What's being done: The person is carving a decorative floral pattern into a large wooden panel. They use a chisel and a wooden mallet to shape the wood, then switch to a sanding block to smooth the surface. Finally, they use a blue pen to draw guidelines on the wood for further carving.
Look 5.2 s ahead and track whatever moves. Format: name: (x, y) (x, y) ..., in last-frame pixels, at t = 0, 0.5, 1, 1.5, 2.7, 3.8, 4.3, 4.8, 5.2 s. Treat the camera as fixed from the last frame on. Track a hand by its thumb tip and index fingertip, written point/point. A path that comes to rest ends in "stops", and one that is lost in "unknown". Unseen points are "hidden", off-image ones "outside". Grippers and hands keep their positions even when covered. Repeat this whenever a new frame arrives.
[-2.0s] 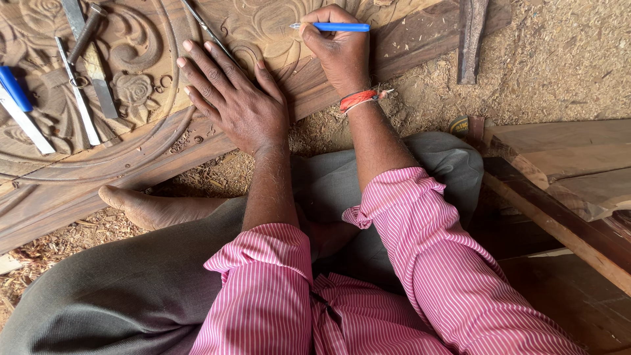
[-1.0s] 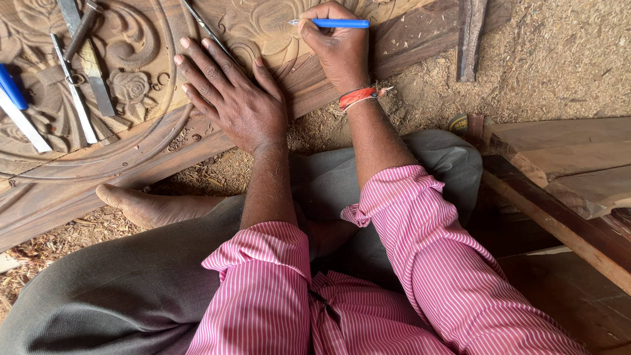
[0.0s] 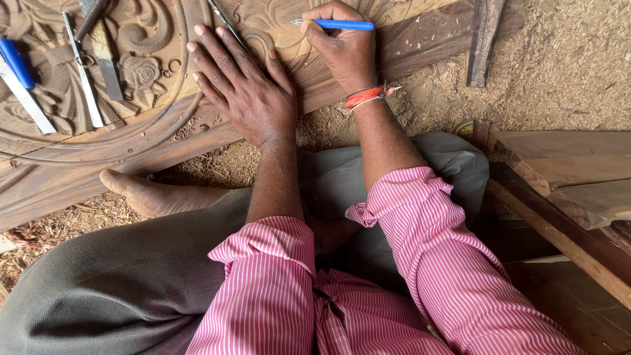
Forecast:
blue pen: (335, 24) (337, 26) (333, 25) (335, 25) (334, 27) (350, 10) (348, 12) (350, 13) (354, 14)
right hand: (306, 24)/(307, 21) (308, 27)/(310, 25) (303, 25)/(304, 20) (304, 26)/(306, 21) (306, 28)/(308, 24) (322, 4)/outside (322, 6)/outside (324, 7)/(326, 1) (327, 8)/(328, 5)

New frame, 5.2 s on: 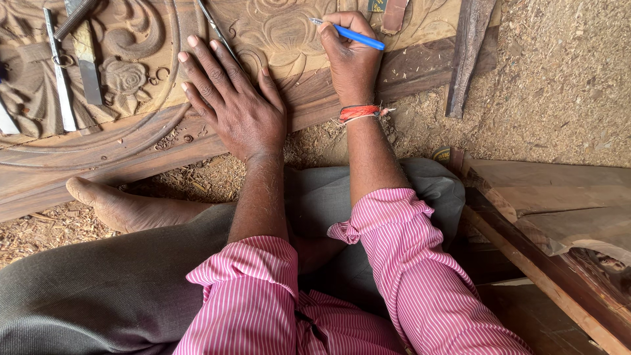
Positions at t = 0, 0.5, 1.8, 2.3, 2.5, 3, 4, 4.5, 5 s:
blue pen: (349, 34) (351, 33) (354, 37) (350, 38) (351, 37) (355, 34) (342, 28) (350, 24) (338, 24)
right hand: (323, 24)/(325, 22) (325, 25)/(327, 22) (327, 29)/(330, 32) (325, 34)/(328, 37) (325, 32)/(329, 34) (328, 25)/(331, 27) (320, 19)/(318, 17) (323, 17)/(325, 13) (314, 18)/(315, 13)

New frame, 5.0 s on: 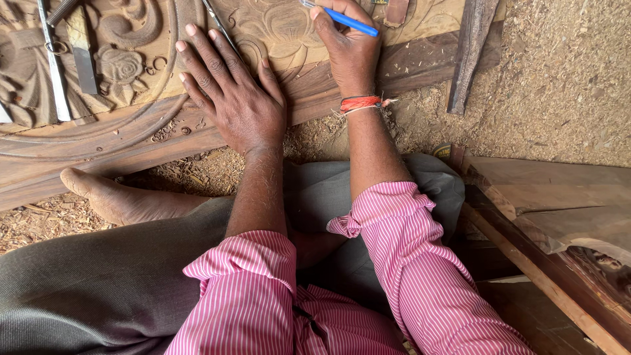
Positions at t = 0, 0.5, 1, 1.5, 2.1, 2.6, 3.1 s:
blue pen: (340, 18) (344, 20) (357, 23) (357, 23) (361, 22) (366, 26) (338, 52)
right hand: (315, 11)/(317, 6) (321, 11)/(323, 3) (332, 13)/(333, 10) (331, 13)/(334, 9) (335, 11)/(337, 9) (341, 15)/(343, 13) (369, 62)/(366, 21)

